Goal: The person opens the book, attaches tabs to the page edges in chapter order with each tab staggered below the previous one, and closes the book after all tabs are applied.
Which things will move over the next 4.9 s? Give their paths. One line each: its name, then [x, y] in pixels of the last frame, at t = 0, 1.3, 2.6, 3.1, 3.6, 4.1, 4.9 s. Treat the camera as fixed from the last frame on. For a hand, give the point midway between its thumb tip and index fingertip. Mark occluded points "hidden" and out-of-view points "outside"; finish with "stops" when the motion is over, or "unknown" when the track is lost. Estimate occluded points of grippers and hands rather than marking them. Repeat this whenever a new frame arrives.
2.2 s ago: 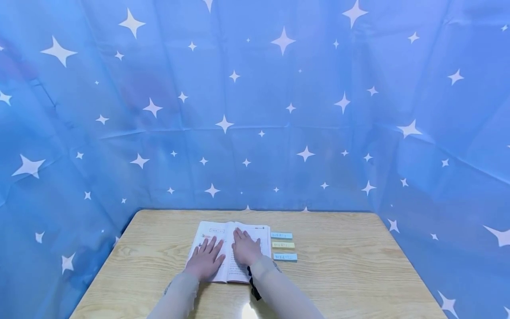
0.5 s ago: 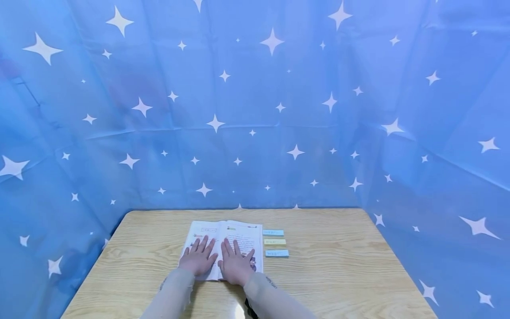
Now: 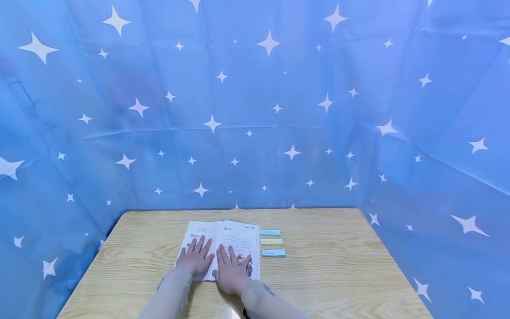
right hand: [221, 261] [224, 254] [224, 244] [224, 243] [224, 238] [224, 234] [225, 233]

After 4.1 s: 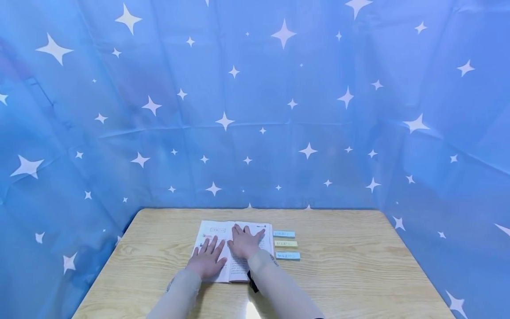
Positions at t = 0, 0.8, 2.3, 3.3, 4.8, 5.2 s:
left hand: [230, 250] [230, 250] [229, 251] [229, 252] [231, 250] [244, 244]
right hand: [236, 235] [237, 233] [232, 266] [240, 276] [269, 281] [269, 282]

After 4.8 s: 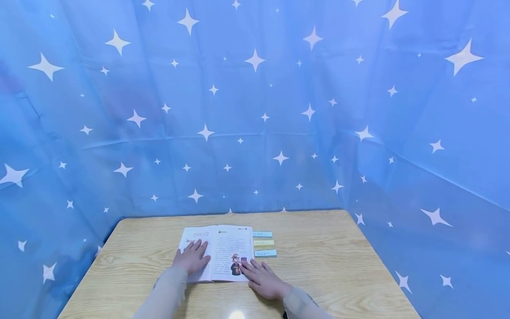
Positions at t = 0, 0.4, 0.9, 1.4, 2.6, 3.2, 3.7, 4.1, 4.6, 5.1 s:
light blue sticky tab pad: [262, 235] [262, 235] [262, 235] [262, 235] [262, 235] [263, 235] [262, 231] [256, 229] [248, 229] [243, 227]
left hand: [213, 250] [225, 243] [245, 238] [255, 236] [259, 233] [260, 237] [258, 235] [252, 232] [245, 231] [239, 228]

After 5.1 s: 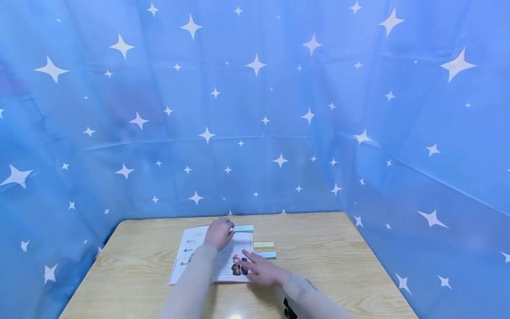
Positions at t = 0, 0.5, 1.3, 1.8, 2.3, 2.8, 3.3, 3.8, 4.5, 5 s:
light blue sticky tab pad: [243, 229] [241, 230] [242, 231] [243, 232] [242, 232] [243, 233] [242, 234] [246, 235] [262, 244] [269, 259]
single light blue sticky tab: hidden hidden hidden hidden hidden [244, 230] [244, 229] [249, 224] [253, 225] [255, 226]
left hand: [240, 230] [238, 231] [240, 232] [240, 233] [241, 233] [242, 233] [239, 235] [243, 235] [259, 246] [266, 259]
right hand: [249, 267] [264, 240] [254, 230] [255, 232] [257, 229] [260, 230] [259, 229] [264, 222] [271, 226] [274, 226]

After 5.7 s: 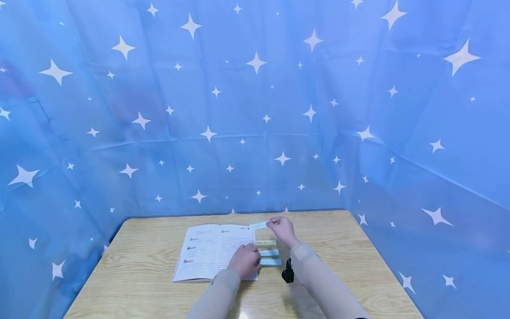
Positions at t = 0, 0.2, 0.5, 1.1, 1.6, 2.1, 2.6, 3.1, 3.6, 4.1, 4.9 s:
left hand: [266, 264] [266, 264] [267, 265] [259, 251] [251, 243] [251, 241] [253, 241] [253, 242] [256, 242] stops
right hand: [277, 226] [275, 226] [275, 226] [274, 227] [270, 228] [269, 230] stops

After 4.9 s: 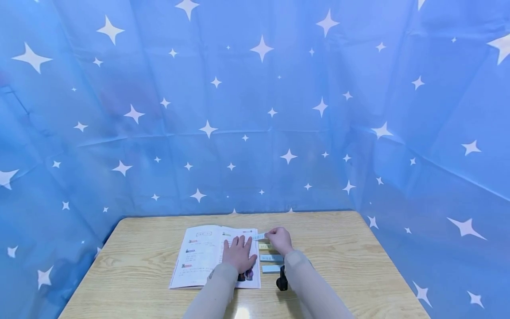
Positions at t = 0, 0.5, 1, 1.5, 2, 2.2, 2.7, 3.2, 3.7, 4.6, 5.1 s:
right hand: [273, 237] [278, 236] [266, 256] [257, 273] [257, 277] stops

